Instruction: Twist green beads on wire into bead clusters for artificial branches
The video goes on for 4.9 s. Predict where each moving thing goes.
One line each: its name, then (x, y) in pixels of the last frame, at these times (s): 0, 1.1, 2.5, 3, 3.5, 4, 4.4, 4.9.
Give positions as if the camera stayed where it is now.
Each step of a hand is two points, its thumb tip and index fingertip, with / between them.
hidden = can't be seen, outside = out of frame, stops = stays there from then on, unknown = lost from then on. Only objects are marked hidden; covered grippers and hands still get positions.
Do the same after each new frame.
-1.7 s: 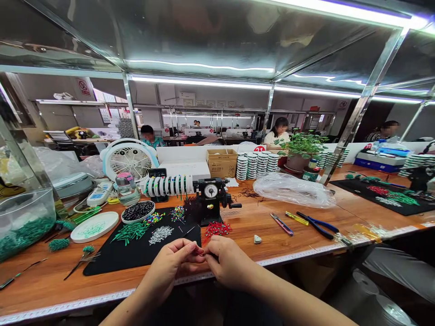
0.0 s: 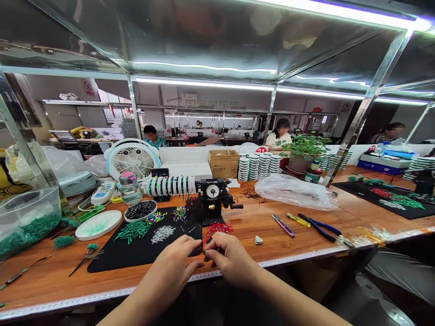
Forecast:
dark cord with beads: (203, 253) (198, 252) (201, 244) (200, 253) (207, 246) (212, 267) (209, 264) (206, 292)
left hand: (201, 259)/(206, 246) (198, 252)/(201, 260) (192, 251)/(204, 247) (199, 251)/(200, 258) (206, 250)/(203, 260) (213, 266)/(207, 278) (215, 264)/(210, 277) (209, 295)/(203, 311)
right hand: (210, 252)/(208, 259) (203, 255)/(204, 262) (196, 236)/(198, 240) (207, 249)/(203, 256) (219, 227)/(222, 238) (218, 240)/(216, 249) (219, 239)/(215, 244) (211, 273)/(207, 281)

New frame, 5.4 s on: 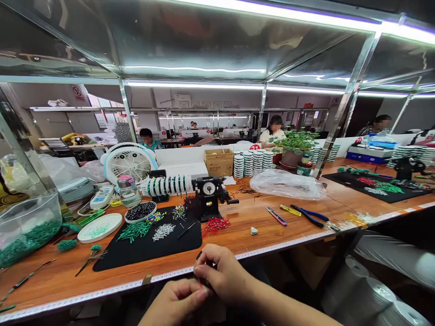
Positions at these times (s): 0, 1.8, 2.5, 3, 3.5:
dark cord with beads: (204, 284) hidden (222, 259) (219, 265) (211, 254)
blue-handled pliers: (310, 215) (310, 208) (248, 253) (237, 263) (235, 271)
right hand: (199, 271)/(199, 277) (306, 210)/(312, 207) (250, 276)/(265, 288) (239, 282)/(255, 291) (234, 284)/(241, 302)

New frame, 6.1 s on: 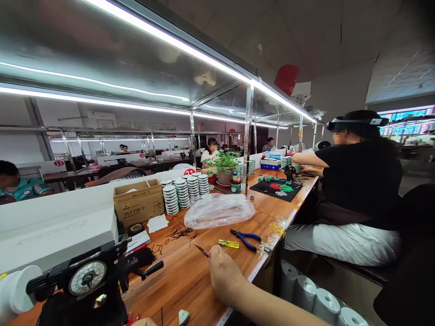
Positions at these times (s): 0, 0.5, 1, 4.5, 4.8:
pink and blue thread snips: (205, 253) (196, 280) (193, 289) (205, 267) (205, 267)
yellow lighter: (229, 244) (229, 244) (229, 244) (223, 239) (204, 238)
right hand: (212, 262)/(207, 262) (181, 300)/(192, 302) (199, 285)/(200, 308) (226, 241)/(224, 237) (201, 242)/(200, 247)

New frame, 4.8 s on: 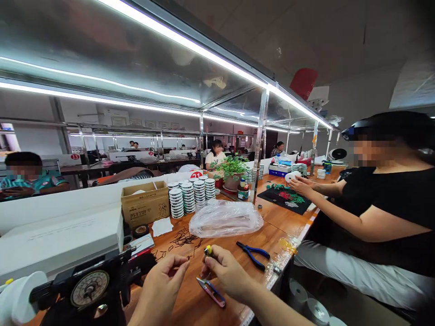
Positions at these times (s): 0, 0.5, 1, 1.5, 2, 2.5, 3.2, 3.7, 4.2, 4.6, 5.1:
dark cord with beads: (190, 257) (195, 251) (201, 248) (202, 248) (204, 248) (203, 249) (203, 265) (189, 290) outside outside outside
yellow lighter: (209, 253) (201, 255) (206, 254) (207, 255) (209, 255) (209, 255) (229, 261) (236, 264) stops
left hand: (191, 261)/(189, 268) (197, 251)/(197, 261) (201, 246)/(203, 253) (202, 246)/(204, 254) (205, 246)/(206, 255) (205, 247)/(206, 256) (202, 261)/(200, 267) (188, 277)/(188, 302) (190, 311)/outside outside outside
right hand: (206, 257)/(204, 262) (203, 239)/(198, 263) (207, 239)/(203, 258) (208, 238)/(204, 258) (210, 238)/(205, 258) (210, 237)/(205, 259) (223, 259)/(221, 261) (204, 286)/(207, 298) outside outside outside

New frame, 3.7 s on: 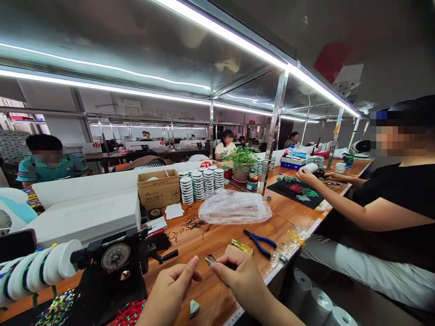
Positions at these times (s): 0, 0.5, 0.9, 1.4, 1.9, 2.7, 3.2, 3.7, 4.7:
dark cord with beads: (199, 266) (198, 298) outside outside outside outside outside outside outside
left hand: (198, 255)/(198, 276) (200, 284)/(196, 303) outside outside outside outside outside outside outside
right hand: (213, 264)/(215, 274) (203, 321)/(208, 319) (195, 315)/outside outside outside outside outside outside outside

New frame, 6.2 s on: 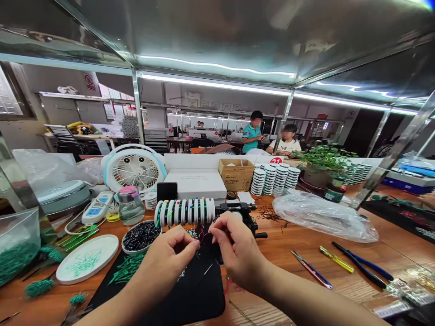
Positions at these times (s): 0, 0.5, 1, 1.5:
dark cord with beads: (200, 238) (213, 209) (215, 219) (213, 219)
small pin: (206, 235) (213, 202) (211, 198) (205, 197)
left hand: (199, 239)/(194, 254) (217, 204)/(216, 212) (222, 225)/(220, 235) (220, 226)/(220, 234)
right hand: (218, 229)/(216, 236) (218, 197)/(213, 197) (214, 195)/(211, 196) (214, 198)/(208, 200)

